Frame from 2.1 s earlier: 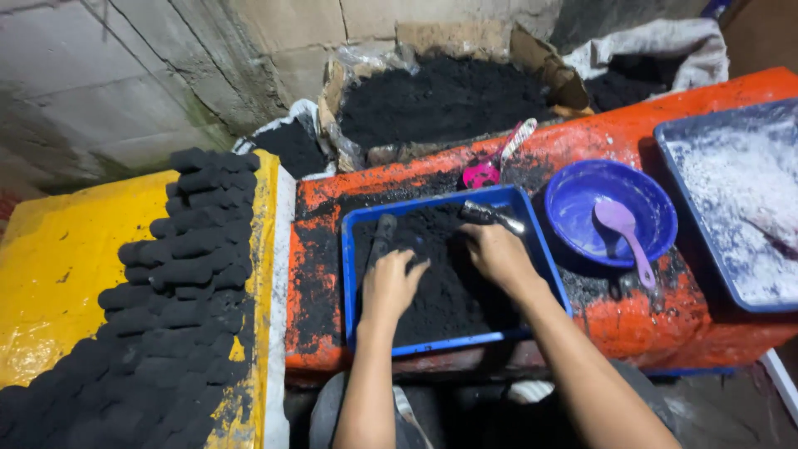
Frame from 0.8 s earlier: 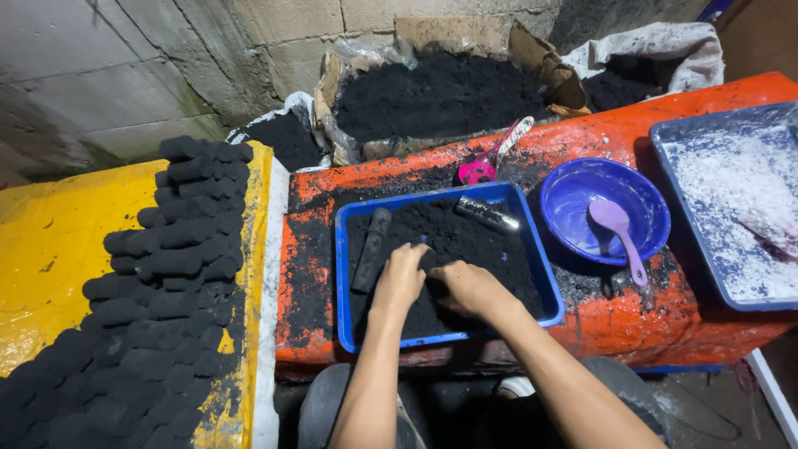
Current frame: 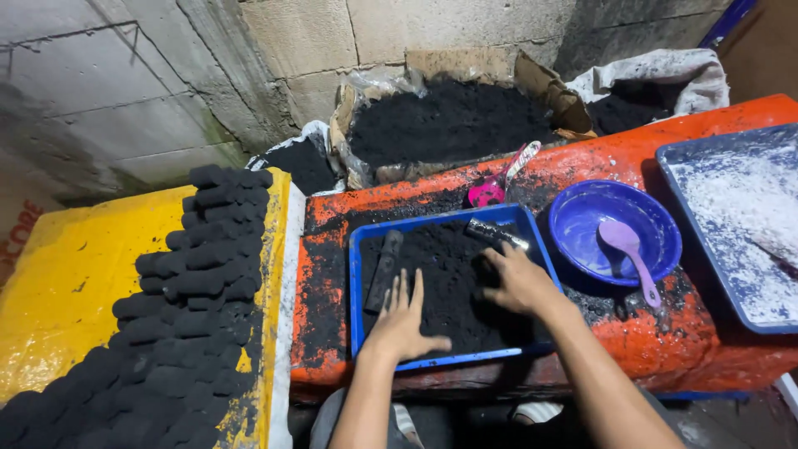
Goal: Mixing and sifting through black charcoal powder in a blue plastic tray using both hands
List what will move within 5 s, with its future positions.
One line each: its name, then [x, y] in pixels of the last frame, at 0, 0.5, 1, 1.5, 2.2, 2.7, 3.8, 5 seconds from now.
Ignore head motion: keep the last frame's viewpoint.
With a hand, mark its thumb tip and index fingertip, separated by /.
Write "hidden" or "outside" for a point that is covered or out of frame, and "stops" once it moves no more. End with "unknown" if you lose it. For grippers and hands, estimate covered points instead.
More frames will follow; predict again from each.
left hand: [453, 347]/[419, 274] [445, 293]/[443, 247] [422, 266]/[428, 265] [429, 265]/[427, 263] [451, 265]/[433, 246] [419, 249]/[431, 266] [461, 276]/[462, 261] [423, 243]/[422, 234]
right hand: [487, 296]/[484, 253] [455, 284]/[449, 251] [466, 256]/[463, 251] [484, 259]/[485, 247] [442, 290]/[437, 252] [471, 272]/[477, 258] [497, 268]/[495, 251] [455, 316]/[450, 295]

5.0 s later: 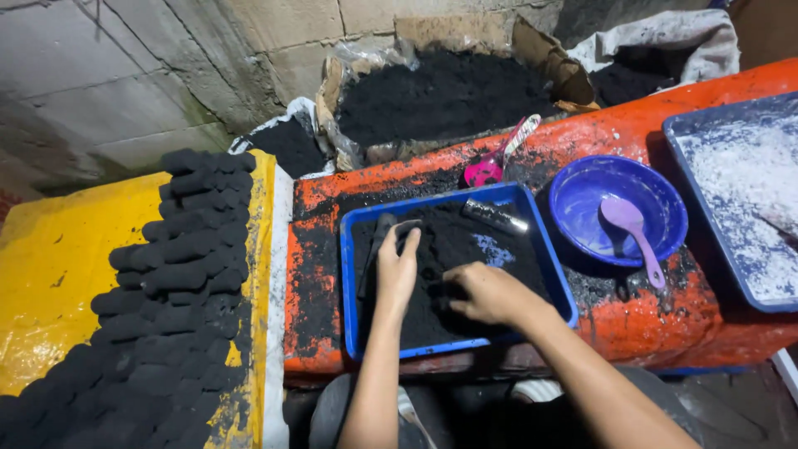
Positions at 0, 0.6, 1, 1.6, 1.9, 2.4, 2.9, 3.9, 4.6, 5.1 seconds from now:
left hand: [416, 228]/[415, 218] [415, 231]/[417, 223] [461, 278]/[441, 237] [425, 269]/[430, 245] [421, 272]/[423, 246] [426, 262]/[420, 246] [458, 266]/[423, 245] [475, 309]/[463, 261] [428, 272]/[428, 250] [440, 269]/[432, 249]
right hand: [451, 304]/[446, 281] [441, 293]/[438, 293] [474, 240]/[474, 240] [462, 286]/[449, 253] [466, 256]/[464, 245] [481, 244]/[479, 232] [426, 307]/[434, 233] [486, 250]/[477, 238] [494, 252]/[485, 236] [486, 250]/[482, 230]

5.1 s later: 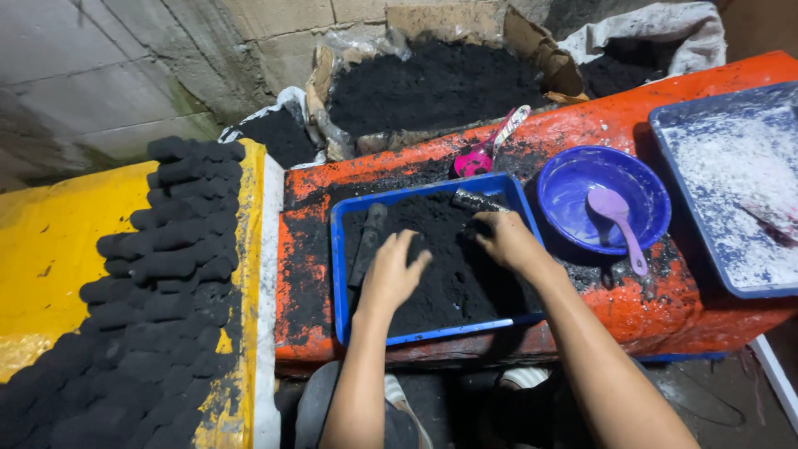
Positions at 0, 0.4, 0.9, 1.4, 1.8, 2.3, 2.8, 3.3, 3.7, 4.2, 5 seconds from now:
left hand: [428, 255]/[421, 235] [432, 319]/[424, 247] [420, 318]/[422, 256] [421, 272]/[421, 247] [409, 247]/[410, 253] [412, 258]/[403, 233] [416, 233]/[407, 236] [448, 277]/[419, 229] [447, 263]/[442, 237] [432, 231]/[430, 252] [425, 235]/[422, 251]
right hand: [474, 238]/[471, 218] [474, 297]/[451, 244] [474, 286]/[467, 247] [447, 275]/[445, 241] [449, 240]/[452, 243] [430, 311]/[431, 227] [413, 269]/[408, 259] [441, 226]/[445, 210] [446, 220]/[449, 218] [458, 219]/[469, 231] [475, 224]/[475, 225]

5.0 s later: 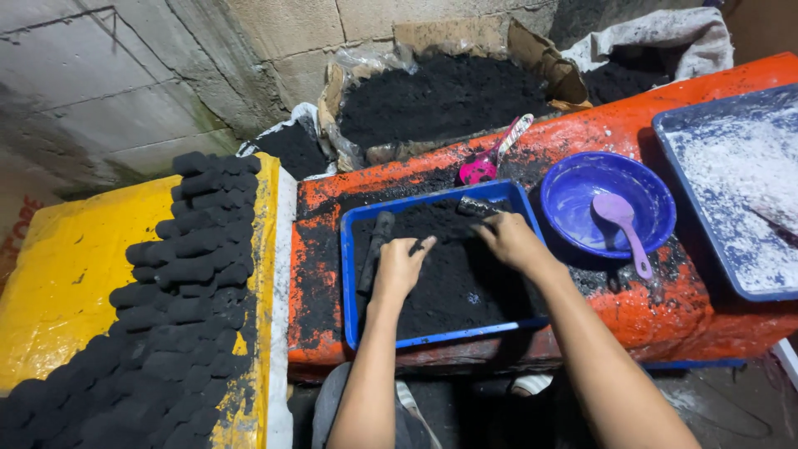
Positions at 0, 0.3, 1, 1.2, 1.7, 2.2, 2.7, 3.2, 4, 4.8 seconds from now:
left hand: [427, 241]/[425, 256] [430, 244]/[415, 226] [409, 215]/[395, 230] [397, 215]/[397, 225] [424, 216]/[405, 218] [416, 229]/[412, 222] [411, 222]/[426, 244] [425, 234]/[423, 242] [408, 236]/[401, 241] [406, 236]/[398, 214]
right hand: [477, 230]/[477, 231] [463, 303]/[484, 225] [426, 246]/[434, 217] [432, 214]/[440, 205] [443, 211]/[450, 203] [451, 188]/[446, 201] [464, 185]/[461, 201] [454, 208]/[461, 219] [429, 315]/[433, 232] [433, 246]/[440, 230]

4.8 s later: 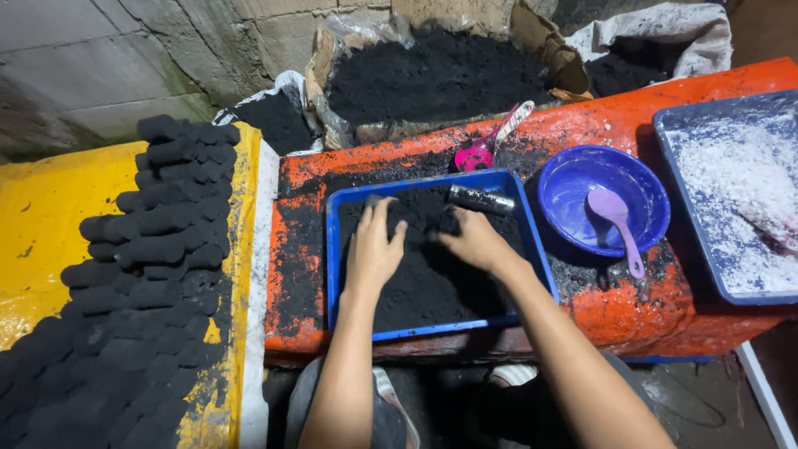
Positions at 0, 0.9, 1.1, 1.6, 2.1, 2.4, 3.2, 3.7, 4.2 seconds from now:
left hand: [404, 224]/[395, 199] [461, 236]/[438, 212] [459, 233]/[433, 208] [395, 202]/[394, 203] [407, 192]/[422, 232] [408, 194]/[414, 217] [418, 211]/[415, 226] [406, 215]/[402, 195] [396, 205]/[398, 192]
right hand: [430, 235]/[438, 218] [436, 294]/[449, 232] [436, 278]/[445, 235] [435, 213]/[441, 191] [447, 183]/[452, 197] [446, 184]/[449, 191] [446, 234]/[450, 205] [405, 276]/[407, 219] [415, 212]/[424, 227]

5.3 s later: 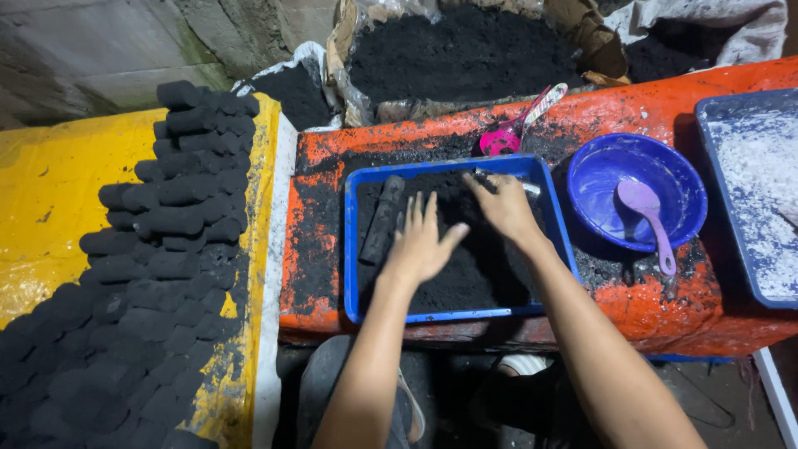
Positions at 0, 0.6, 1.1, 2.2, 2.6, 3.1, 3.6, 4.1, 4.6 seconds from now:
left hand: [463, 225]/[434, 197] [463, 271]/[467, 259] [431, 240]/[437, 225] [467, 247]/[419, 226] [454, 210]/[430, 202] [422, 211]/[431, 219] [412, 199]/[427, 209] [442, 188]/[439, 198] [425, 214]/[428, 213]
right hand: [468, 176]/[478, 199] [444, 217]/[431, 189] [486, 218]/[479, 208] [462, 245]/[491, 205] [447, 224]/[455, 200] [462, 203]/[462, 204] [482, 179]/[472, 194] [468, 177]/[465, 204] [481, 203]/[486, 204]

